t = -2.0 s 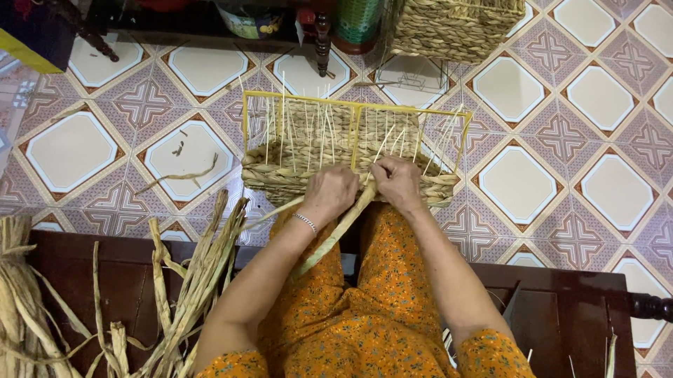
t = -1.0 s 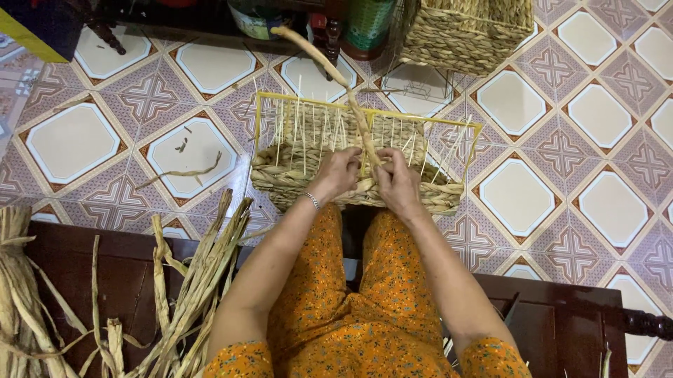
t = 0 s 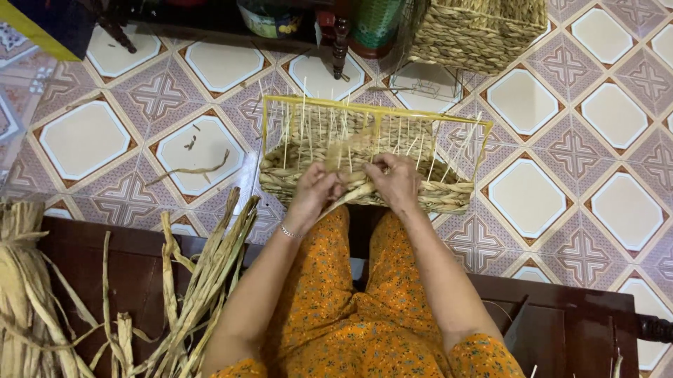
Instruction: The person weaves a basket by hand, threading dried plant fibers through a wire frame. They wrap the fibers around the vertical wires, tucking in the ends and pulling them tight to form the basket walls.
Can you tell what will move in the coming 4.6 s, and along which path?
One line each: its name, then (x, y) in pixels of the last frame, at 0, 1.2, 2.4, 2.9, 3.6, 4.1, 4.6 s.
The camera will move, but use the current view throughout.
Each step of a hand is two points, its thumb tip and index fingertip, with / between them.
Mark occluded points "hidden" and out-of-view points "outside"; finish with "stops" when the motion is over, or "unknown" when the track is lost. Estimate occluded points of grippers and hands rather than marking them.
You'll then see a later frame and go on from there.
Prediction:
partly woven basket with yellow wire frame: (370, 155) (389, 150) (409, 156) (405, 158) (407, 158) stops
dried fiber strand with thin tip: (342, 150) (289, 172) (319, 153) (320, 159) (320, 167) (368, 188) (330, 171)
pale dried fiber strand: (342, 202) (338, 209) hidden (353, 117) (363, 251) (349, 245) hidden
left hand: (334, 171)/(334, 175) (295, 169)/(290, 163) (350, 178)/(360, 171) (391, 191)/(374, 189) (385, 197)/(389, 200) (343, 198)/(351, 196) (369, 178)/(373, 180)
right hand: (365, 168)/(372, 165) (482, 185)/(491, 174) (393, 192)/(391, 174) (403, 180)/(402, 184) (387, 185)/(386, 183) (390, 169)/(395, 170) (384, 197)/(381, 178)

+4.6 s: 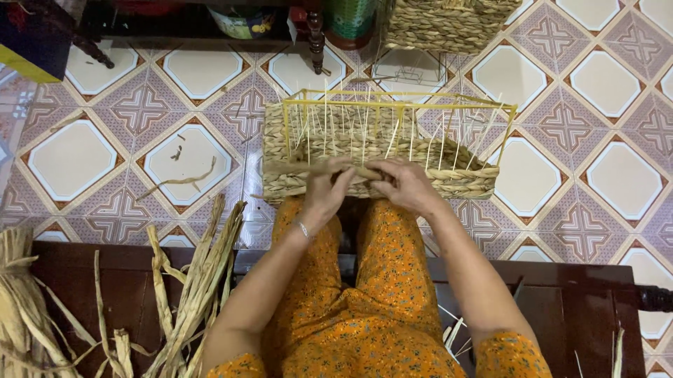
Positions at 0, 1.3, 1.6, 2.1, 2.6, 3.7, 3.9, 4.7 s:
dried fiber strand with thin tip: (316, 168) (300, 153) (300, 154) (309, 192) (308, 169) (320, 174) (307, 178) (316, 195)
pale dried fiber strand: hidden (347, 201) (359, 190) (357, 192) (333, 202) (340, 238) (337, 226) (283, 205)
left hand: (355, 170)/(360, 172) (332, 174)/(339, 166) (352, 163)/(346, 165) (341, 201)/(340, 185) (346, 212)/(332, 195) (360, 187)/(359, 190) (334, 183)/(331, 163) (334, 191)/(335, 179)
right hand: (372, 188)/(367, 169) (362, 183)/(366, 171) (367, 181)/(372, 180) (375, 169)/(378, 172) (373, 158)/(365, 157) (358, 164)/(357, 167) (357, 176)/(354, 172) (351, 168)/(346, 162)

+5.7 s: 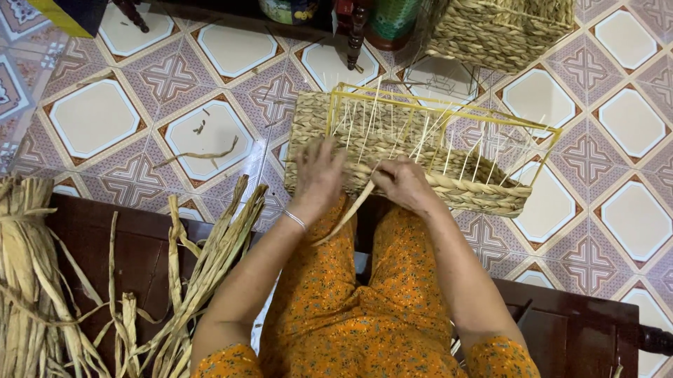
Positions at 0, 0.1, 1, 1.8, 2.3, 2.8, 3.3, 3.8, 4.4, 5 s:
dried fiber strand with thin tip: (352, 168) (354, 171) (349, 145) (342, 166) (350, 181) hidden hidden hidden hidden hidden
pale dried fiber strand: (349, 213) (352, 214) hidden (336, 195) (355, 204) (353, 211) (349, 215) (351, 215) (341, 185) (346, 176)
long dried fiber strand: hidden hidden hidden hidden hidden (214, 245) (247, 214) (263, 199) (263, 210) (263, 214)
left hand: (342, 167)/(349, 147) (330, 167)/(334, 170) (357, 167)/(356, 170) (335, 162)/(323, 153) (335, 178)/(328, 181) (244, 190)/(232, 183) (329, 180)/(330, 179) (370, 184)/(363, 179) (348, 190)/(347, 179) (340, 173)/(339, 164)
right hand: (373, 179)/(371, 174) (373, 168)/(375, 177) (374, 169)/(368, 170) (364, 171)/(363, 171) (374, 166)/(382, 172) (368, 172)/(379, 177) (375, 177)/(377, 173) (376, 186)/(380, 185) (362, 164)/(355, 165) (360, 187)/(356, 176)

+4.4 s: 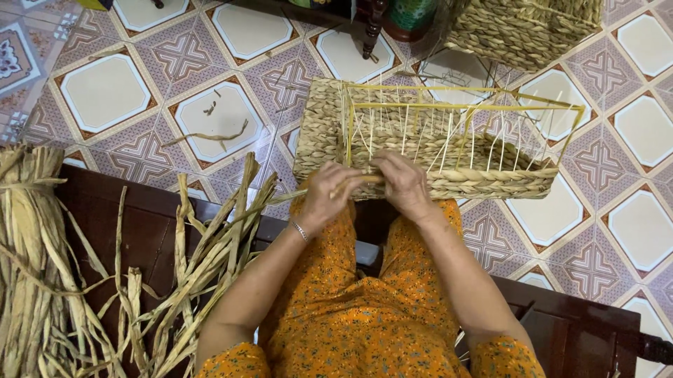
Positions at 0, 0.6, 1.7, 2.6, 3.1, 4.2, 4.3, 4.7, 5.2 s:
long dried fiber strand: (276, 202) (275, 205) (320, 219) (267, 216) (323, 72) (339, 65) (341, 65) (426, 51) (288, 168)
left hand: (362, 186)/(362, 175) (356, 169)/(354, 160) (353, 175)/(342, 157) (327, 195)/(334, 191) (346, 166)/(349, 154) (346, 158)/(347, 154) (341, 156)/(345, 158) (343, 147)/(342, 139) (222, 169)/(246, 164)
right hand: (377, 161)/(371, 162) (374, 184)/(371, 173) (372, 173)/(373, 178) (363, 186)/(360, 175) (368, 169)/(365, 159) (349, 166)/(356, 161) (349, 163)/(353, 161) (356, 158)/(356, 160) (354, 160)/(352, 162)

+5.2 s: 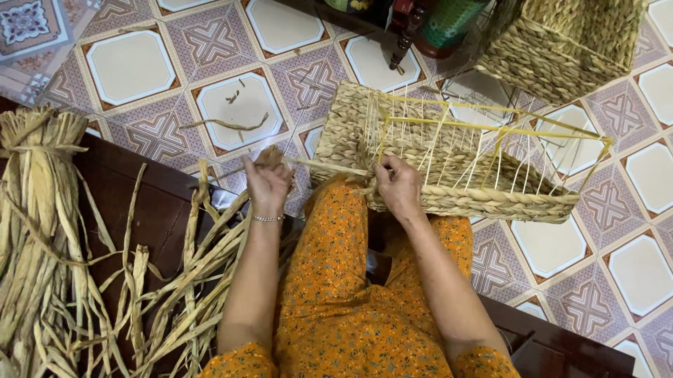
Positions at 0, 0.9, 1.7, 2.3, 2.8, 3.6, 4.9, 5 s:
long dried fiber strand: (310, 164) (314, 227) (391, 218) (388, 270) (388, 278) (385, 273) stops
short flat dried fiber strand: hidden hidden hidden hidden hidden (346, 168) (421, 185) (421, 186)
left hand: (244, 155)/(268, 154) (387, 190)/(381, 157) (368, 174)/(368, 171) (375, 168)/(376, 161) (361, 175)/(361, 154) (328, 179)/(330, 172) (358, 178)/(378, 163) (353, 189)/(367, 175)
right hand: (377, 165)/(375, 167) (379, 181)/(377, 174) (391, 178)/(386, 175) (396, 178)/(392, 161) (398, 171)/(400, 170) (392, 176)/(393, 175) (455, 203)/(458, 199) (455, 202)/(458, 198)

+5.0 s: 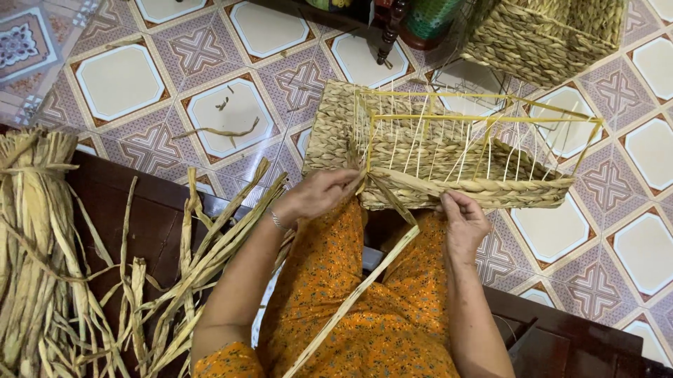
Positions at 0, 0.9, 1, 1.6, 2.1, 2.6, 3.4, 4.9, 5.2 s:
long dried fiber strand: (376, 273) (387, 269) (376, 258) (347, 268) (436, 126) (462, 166) (474, 180) (449, 215) (419, 197)
short flat dried fiber strand: (410, 183) (443, 191) (440, 192) (448, 206) (452, 214) (456, 216) (470, 213) (424, 169) (417, 173)
left hand: (342, 191)/(356, 176) (367, 188)/(375, 182) (365, 175)/(376, 171) (366, 185)/(377, 186) (382, 165)/(380, 157) (380, 192)/(396, 159) (384, 171)/(379, 172) (402, 183)/(401, 176) (398, 182)/(394, 180)
right hand: (446, 197)/(449, 192) (394, 172)/(390, 163) (397, 171)/(390, 161) (394, 175)/(395, 176) (395, 182)/(394, 182) (391, 179)/(389, 180) (401, 167)/(416, 167) (444, 170)/(449, 175) (413, 173)/(426, 171)

